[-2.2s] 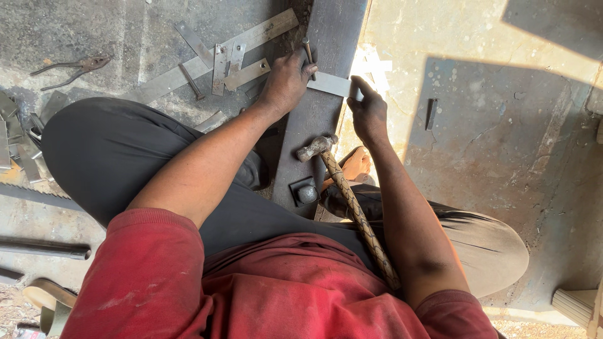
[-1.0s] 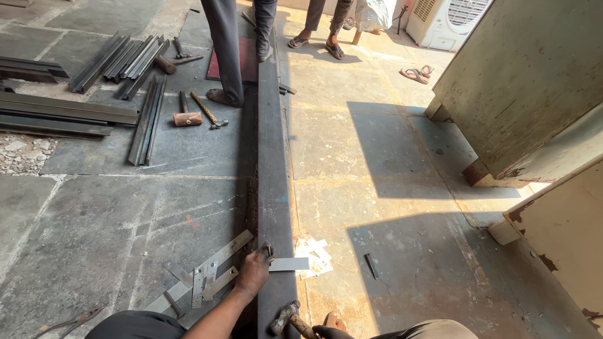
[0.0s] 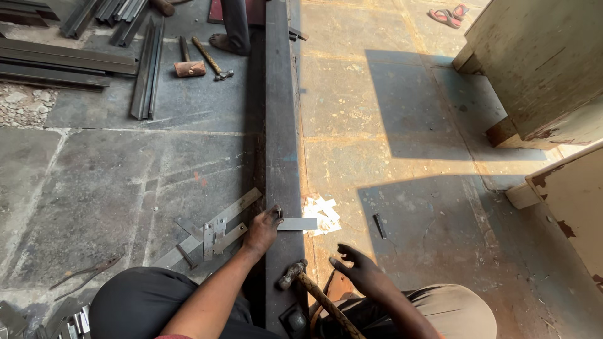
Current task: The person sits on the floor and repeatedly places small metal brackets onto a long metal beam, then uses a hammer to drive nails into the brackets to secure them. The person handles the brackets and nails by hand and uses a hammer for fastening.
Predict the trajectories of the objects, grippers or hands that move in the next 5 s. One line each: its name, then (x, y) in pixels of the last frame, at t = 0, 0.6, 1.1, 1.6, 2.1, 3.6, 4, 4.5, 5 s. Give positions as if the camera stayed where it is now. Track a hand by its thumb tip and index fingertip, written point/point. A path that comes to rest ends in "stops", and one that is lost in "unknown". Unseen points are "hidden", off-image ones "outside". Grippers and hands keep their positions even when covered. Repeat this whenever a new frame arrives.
left hand: (280, 222)/(277, 212) (280, 227)/(278, 209) (273, 218)/(275, 226) (279, 223)/(276, 223) (279, 221)/(277, 219) (277, 217)/(278, 226) (278, 220)/(279, 216) (276, 224)/(279, 210) (279, 223)/(280, 215)
right hand: (334, 263)/(343, 250) (368, 188)/(358, 203) (356, 213)/(358, 205) (361, 212)/(361, 206) (363, 209)/(365, 200) (357, 209)/(361, 202) (357, 211)/(359, 203) stops

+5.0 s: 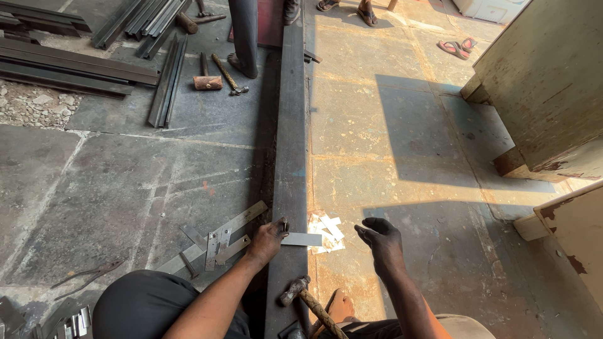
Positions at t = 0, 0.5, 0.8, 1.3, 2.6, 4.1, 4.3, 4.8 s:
ball-peen hammer with wooden handle: (323, 316) (323, 316) (323, 316) (323, 316) (323, 316) (323, 316) (323, 316) (314, 294)
nail-like steel punch: (285, 227) (284, 227) (283, 227) (284, 227) (284, 231) (282, 237) (286, 239) (288, 245)
flat rectangular metal bracket: (301, 239) (301, 240) (301, 240) (300, 240) (300, 243) (302, 251) stops
left hand: (286, 229)/(287, 221) (284, 234)/(287, 217) (283, 233)/(286, 217) (281, 234)/(288, 215) (285, 238)/(287, 222) (286, 244)/(284, 232) (286, 248)/(288, 226) (288, 250)/(293, 232)
right hand: (365, 229)/(366, 220) (317, 258)/(326, 240) (312, 262)/(319, 244) (313, 263)/(319, 246) (313, 266)/(318, 248) (320, 276)/(324, 256) (320, 288)/(331, 268) (331, 323)/(334, 302)

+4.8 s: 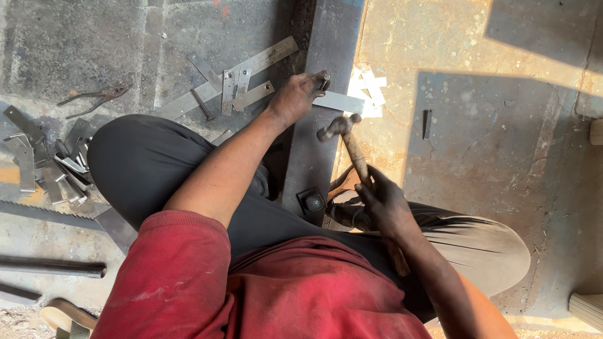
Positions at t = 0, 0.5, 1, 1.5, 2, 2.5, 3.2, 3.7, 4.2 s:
ball-peen hammer with wooden handle: (364, 175) (423, 112) (584, 161) (378, 111) (382, 113) (378, 107) (363, 107) (354, 185) (352, 193)
nail-like steel punch: (323, 85) (326, 89) (324, 91) (325, 90) (322, 90) (318, 65) (309, 63) (292, 59) (299, 74)
flat rectangular metal bracket: (338, 102) (339, 103) (337, 104) (339, 103) (339, 100) (297, 71) (308, 76) (306, 70) (257, 81)
left hand: (320, 91)/(334, 70) (314, 95)/(335, 83) (318, 93)/(337, 80) (312, 95)/(333, 82) (314, 91)/(328, 81) (321, 72)/(322, 61) (314, 64)/(313, 61) (303, 77)/(284, 65) (306, 75)/(292, 77)
right hand: (357, 187)/(364, 165) (396, 128)/(424, 103) (579, 160)/outside (379, 142)/(392, 112) (375, 130)/(389, 108) (370, 132)/(381, 114) (358, 130)/(365, 117) (346, 190)/(343, 182) (372, 114)/(368, 114)

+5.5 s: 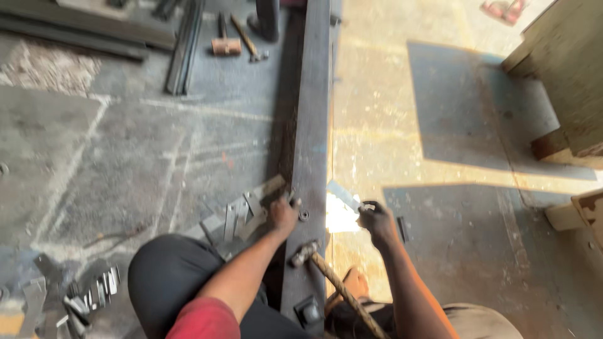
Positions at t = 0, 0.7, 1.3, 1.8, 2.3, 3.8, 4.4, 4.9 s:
nail-like steel punch: (290, 197) (304, 202) (263, 173) (285, 188) (292, 194) (305, 184) (271, 184) (295, 197)
flat rectangular metal bracket: (347, 197) (334, 197) (324, 200) (321, 212) (318, 211) (328, 215) (321, 212) (317, 213)
left hand: (301, 198)/(286, 195) (313, 216)/(306, 200) (272, 182)/(273, 177) (291, 191)/(288, 183) (296, 198)/(294, 190) (318, 199)/(311, 192) (276, 194)/(277, 188) (296, 201)/(291, 184)
right hand: (360, 206)/(359, 204) (344, 208)/(344, 206) (340, 207)/(337, 203) (334, 219)/(334, 204) (331, 219)/(331, 204) (324, 203)/(329, 193) (337, 215)/(335, 205) (333, 216)/(331, 208)

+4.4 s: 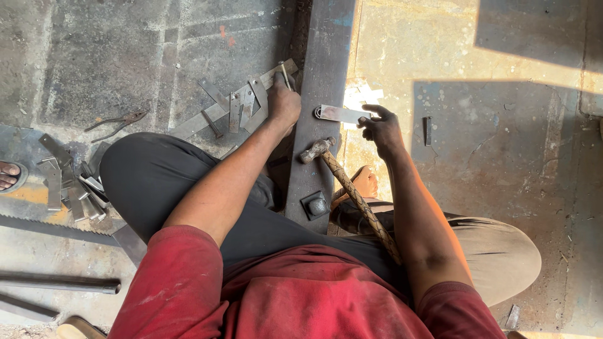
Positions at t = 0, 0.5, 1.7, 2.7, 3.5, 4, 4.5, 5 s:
ball-peen hammer with wooden handle: (351, 191) (351, 191) (351, 191) (351, 191) (453, 143) (416, 118) (421, 138) (419, 144)
nail-like steel punch: (285, 77) (314, 95) (315, 98) (315, 99) (321, 105) (323, 103) (327, 107) (324, 108)
left hand: (291, 91)/(292, 82) (315, 99)/(310, 77) (317, 107)/(320, 92) (317, 108)/(320, 89) (318, 110)/(328, 96) (319, 101)/(319, 111) (323, 104)/(322, 115) (324, 105)/(320, 113)
right hand: (363, 118)/(363, 107) (358, 119)/(357, 110) (355, 119)/(355, 112) (351, 137)/(358, 131) (417, 185)/(451, 152) (401, 159)/(425, 124) (392, 168)/(398, 139) (394, 159)/(417, 130)

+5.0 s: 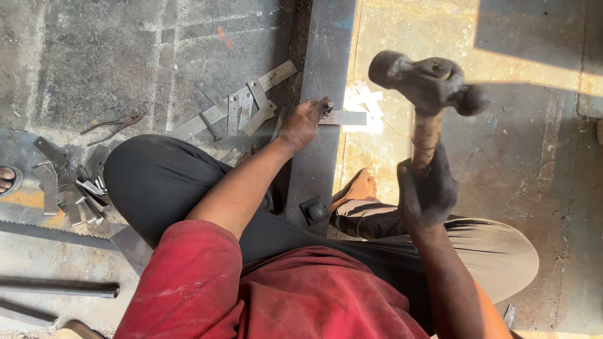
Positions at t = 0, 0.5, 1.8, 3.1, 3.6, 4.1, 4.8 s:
ball-peen hammer with wooden handle: (426, 143) (391, 129) (364, 123) (362, 210) (352, 206) stops
nail-like steel punch: (327, 108) (316, 91) (317, 78) (281, 87) (284, 82) (285, 83) (272, 77)
flat rectangular metal bracket: (343, 118) (341, 91) (297, 81) hidden (261, 100) stops
left hand: (328, 105)/(323, 114) (311, 82)/(316, 87) (319, 86)/(319, 75) (285, 76)/(280, 76) (291, 84)/(282, 81) (293, 87)/(278, 81) (283, 75)/(277, 72)
right hand: (401, 159)/(424, 130) (380, 157)/(396, 131) (366, 152)/(375, 130) (361, 196)/(369, 188) (348, 123)/(348, 129) (331, 124)/(327, 129) (388, 118)/(383, 117)

